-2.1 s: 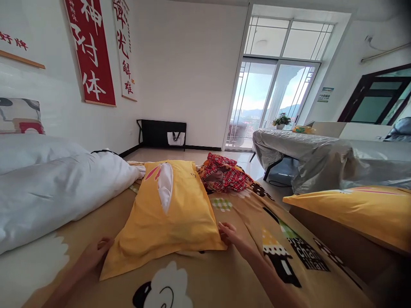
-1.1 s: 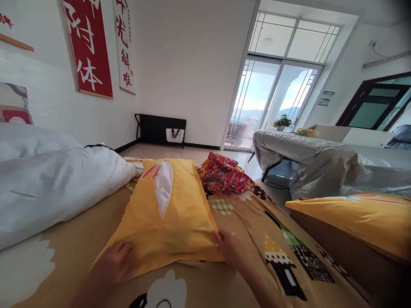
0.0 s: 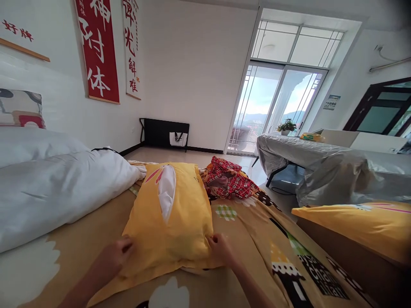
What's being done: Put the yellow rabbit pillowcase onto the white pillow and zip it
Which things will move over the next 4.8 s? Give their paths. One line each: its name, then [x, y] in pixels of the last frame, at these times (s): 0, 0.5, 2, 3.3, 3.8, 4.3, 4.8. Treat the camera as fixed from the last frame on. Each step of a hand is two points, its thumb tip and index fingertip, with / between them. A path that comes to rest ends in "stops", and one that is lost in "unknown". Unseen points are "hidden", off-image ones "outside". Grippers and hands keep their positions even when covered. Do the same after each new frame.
yellow rabbit pillowcase with white pillow inside: [170, 219] [171, 218] [172, 218] [172, 203] [159, 238] [162, 231] [132, 232]
left hand: [137, 245]/[129, 260] [146, 240]/[148, 238] [137, 259]/[142, 262] [143, 226]/[136, 235] [125, 207]/[122, 215] [147, 197]/[149, 196] [130, 206]/[124, 214]
right hand: [207, 234]/[212, 248] [208, 234]/[204, 232] [210, 247]/[206, 250] [204, 234]/[199, 232] [193, 239]/[193, 239] [188, 237]/[188, 222] [175, 230]/[169, 225]

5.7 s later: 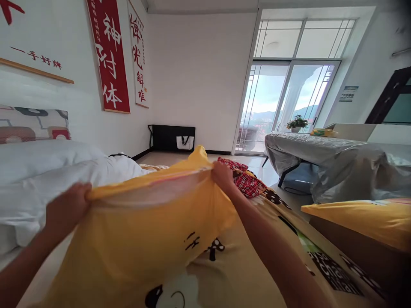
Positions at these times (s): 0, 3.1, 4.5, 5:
yellow rabbit pillowcase with white pillow inside: [148, 227] [187, 230] [171, 228] [164, 250]
left hand: [87, 196]/[89, 202] [175, 164]/[172, 157] unknown
right hand: [214, 171]/[212, 169] [210, 167]/[212, 164] [245, 231]/[240, 233] [278, 276]/[275, 274]

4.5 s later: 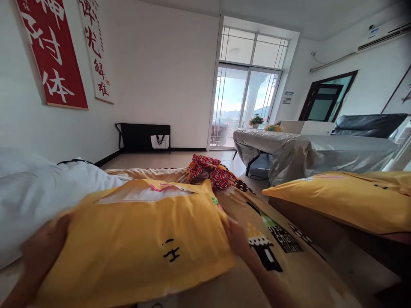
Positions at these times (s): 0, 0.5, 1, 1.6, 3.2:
yellow rabbit pillowcase with white pillow inside: [145, 237] [141, 261] [141, 243] [148, 228] [155, 215]
right hand: [220, 223]/[216, 225] [248, 255]/[246, 254] [191, 199]/[189, 201] [197, 196]/[199, 195] [196, 208]/[190, 205]

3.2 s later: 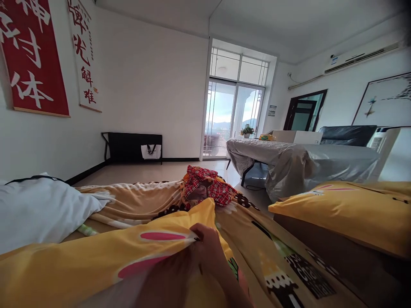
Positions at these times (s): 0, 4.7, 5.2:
yellow rabbit pillowcase with white pillow inside: [135, 265] [136, 275] [137, 273]
right hand: [195, 245]/[188, 239] [205, 234]/[196, 219] [208, 236]/[197, 223]

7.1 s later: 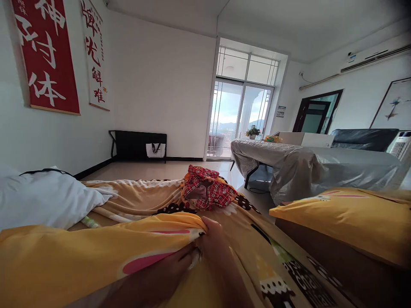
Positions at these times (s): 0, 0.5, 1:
left hand: [174, 268]/[207, 249] [192, 260]/[207, 242] [189, 261]/[204, 241]

